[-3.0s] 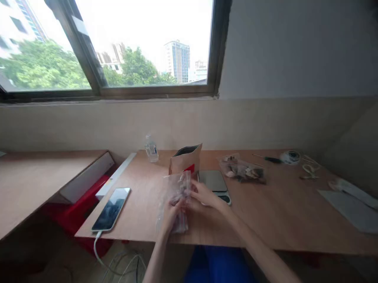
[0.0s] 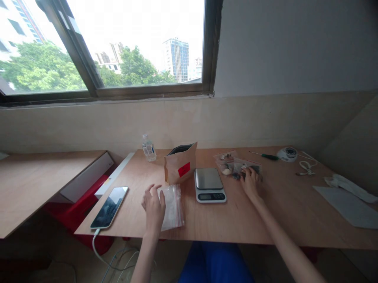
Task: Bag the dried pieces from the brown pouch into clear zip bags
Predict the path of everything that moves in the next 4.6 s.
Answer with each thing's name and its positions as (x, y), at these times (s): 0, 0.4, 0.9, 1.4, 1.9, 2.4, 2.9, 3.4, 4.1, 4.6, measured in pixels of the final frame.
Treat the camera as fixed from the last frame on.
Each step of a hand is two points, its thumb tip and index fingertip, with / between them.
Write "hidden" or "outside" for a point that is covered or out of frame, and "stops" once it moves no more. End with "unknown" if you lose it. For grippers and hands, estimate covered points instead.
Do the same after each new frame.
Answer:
clear zip bag: (247, 170) (240, 168) (210, 204) (187, 197) (182, 194) (183, 194) (192, 184) (171, 195) (175, 190) (174, 188)
left hand: (161, 192)/(160, 186) (177, 205)/(176, 194) (196, 204)/(196, 210) (194, 199)/(195, 200) (186, 194)/(190, 203) (188, 194)/(190, 203) (184, 194)/(185, 191) (185, 195)/(185, 188) (181, 195)/(180, 192) (181, 192)/(180, 190)
right hand: (243, 176)/(243, 170) (251, 167)/(249, 168) (217, 179)/(214, 182) (190, 196)/(189, 194) (190, 196)/(189, 204) (191, 196)/(189, 200) (204, 166)/(202, 168) (185, 184)/(182, 186) (189, 191)/(181, 189) (187, 183)/(183, 181)

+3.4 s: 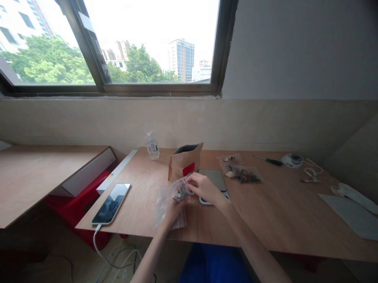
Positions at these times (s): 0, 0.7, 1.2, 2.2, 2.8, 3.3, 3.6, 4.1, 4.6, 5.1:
clear zip bag: (176, 194) (179, 190) (178, 188) (182, 186) (183, 187) (183, 186) (183, 187) (179, 189) (179, 187) (183, 185)
long dark dried piece: hidden hidden (189, 185) (181, 150) (181, 152) hidden hidden hidden hidden hidden
tan dried slice: hidden hidden hidden hidden hidden hidden hidden hidden (188, 186) (189, 175)
right hand: (188, 184)/(185, 186) (191, 192)/(184, 190) (190, 184)/(186, 182) (189, 149)/(184, 149) (191, 151)/(185, 151) (200, 146)/(189, 147) (195, 178)/(188, 180) (184, 197)/(172, 192) (184, 181)/(180, 182) (192, 170)/(189, 172)

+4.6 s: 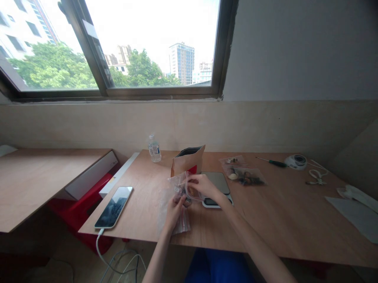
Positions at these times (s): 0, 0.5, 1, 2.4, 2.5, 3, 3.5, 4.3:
tan dried slice: (190, 189) (191, 178) (192, 137) hidden hidden hidden hidden hidden
right hand: (187, 184)/(182, 184) (194, 173)/(192, 175) (195, 135)/(193, 133) (187, 188)/(186, 192) (185, 193)/(185, 193) (199, 156)/(197, 155) (195, 150)/(189, 148) (190, 193)/(185, 193)

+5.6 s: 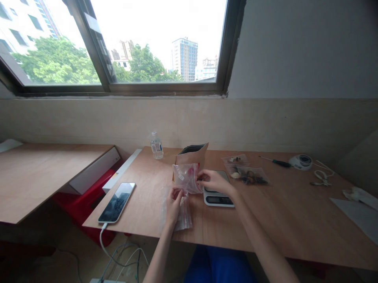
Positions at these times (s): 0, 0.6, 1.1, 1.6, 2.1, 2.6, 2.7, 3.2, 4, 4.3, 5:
clear zip bag: (186, 178) (187, 180) (191, 179) (207, 191) (193, 209) (180, 213) stops
clear zip bag: (254, 177) (254, 177) (254, 177) (254, 177) (254, 177) (253, 176) (253, 176) (254, 175) (224, 210) (205, 196) (204, 195)
small dried piece: (199, 177) (191, 150) hidden hidden hidden hidden hidden hidden hidden hidden hidden
left hand: (183, 191)/(183, 191) (183, 192)/(183, 192) (185, 194)/(186, 194) (187, 193)/(190, 191) (185, 187)/(185, 189) (169, 189)/(163, 180) (176, 197)/(175, 192) (180, 203)/(180, 196) (210, 202)/(207, 210) (207, 199)/(207, 203) (207, 191)/(206, 202)
right hand: (198, 183)/(197, 180) (195, 149)/(190, 152) (197, 176)/(199, 167) (209, 181)/(211, 183) (198, 197)/(199, 198) (243, 179)/(248, 173) (243, 181)/(246, 175) (250, 183)/(248, 184) (232, 198)/(235, 193) (209, 201)/(205, 199) (209, 193)/(206, 199)

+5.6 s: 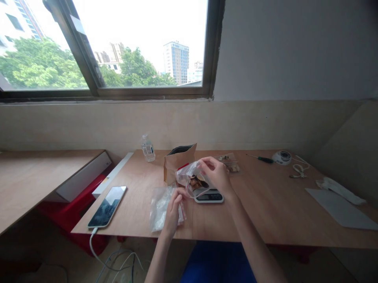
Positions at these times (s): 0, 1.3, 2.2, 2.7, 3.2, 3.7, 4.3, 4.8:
clear zip bag: (193, 180) (176, 192) (180, 188) (180, 187) (175, 191) (174, 191) (179, 187) (179, 187)
flat black dried slice: hidden hidden hidden hidden hidden (182, 190) (184, 149) (178, 152)
left hand: (184, 195)/(187, 198) (182, 194)/(183, 193) stops
right hand: (202, 161)/(200, 164) (178, 187)/(177, 185) (186, 151)/(185, 148) (191, 150)/(189, 151) (188, 195)/(178, 191) (184, 187)/(181, 189) (193, 147)/(190, 146) (181, 152)/(176, 150)

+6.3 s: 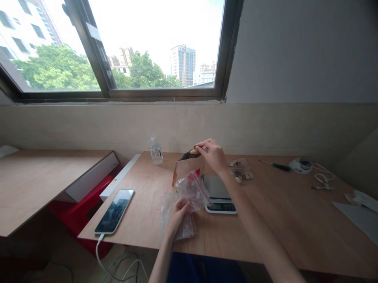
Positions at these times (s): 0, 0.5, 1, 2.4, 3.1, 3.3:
clear zip bag: (193, 192) (196, 194) (205, 206) (179, 217) (173, 216) (173, 216)
clear zip bag: (243, 175) (243, 175) (243, 175) (243, 175) (245, 181) (248, 188)
left hand: (191, 202)/(193, 198) (192, 206)/(195, 202) (181, 189)/(184, 191) (190, 219)/(186, 207) (178, 213)/(185, 202) (192, 206)/(198, 200)
right hand: (198, 148)/(197, 148) (199, 182)/(200, 181) (212, 180)/(209, 184) (215, 182)/(212, 179) (245, 190)/(244, 186) (256, 198)/(255, 198)

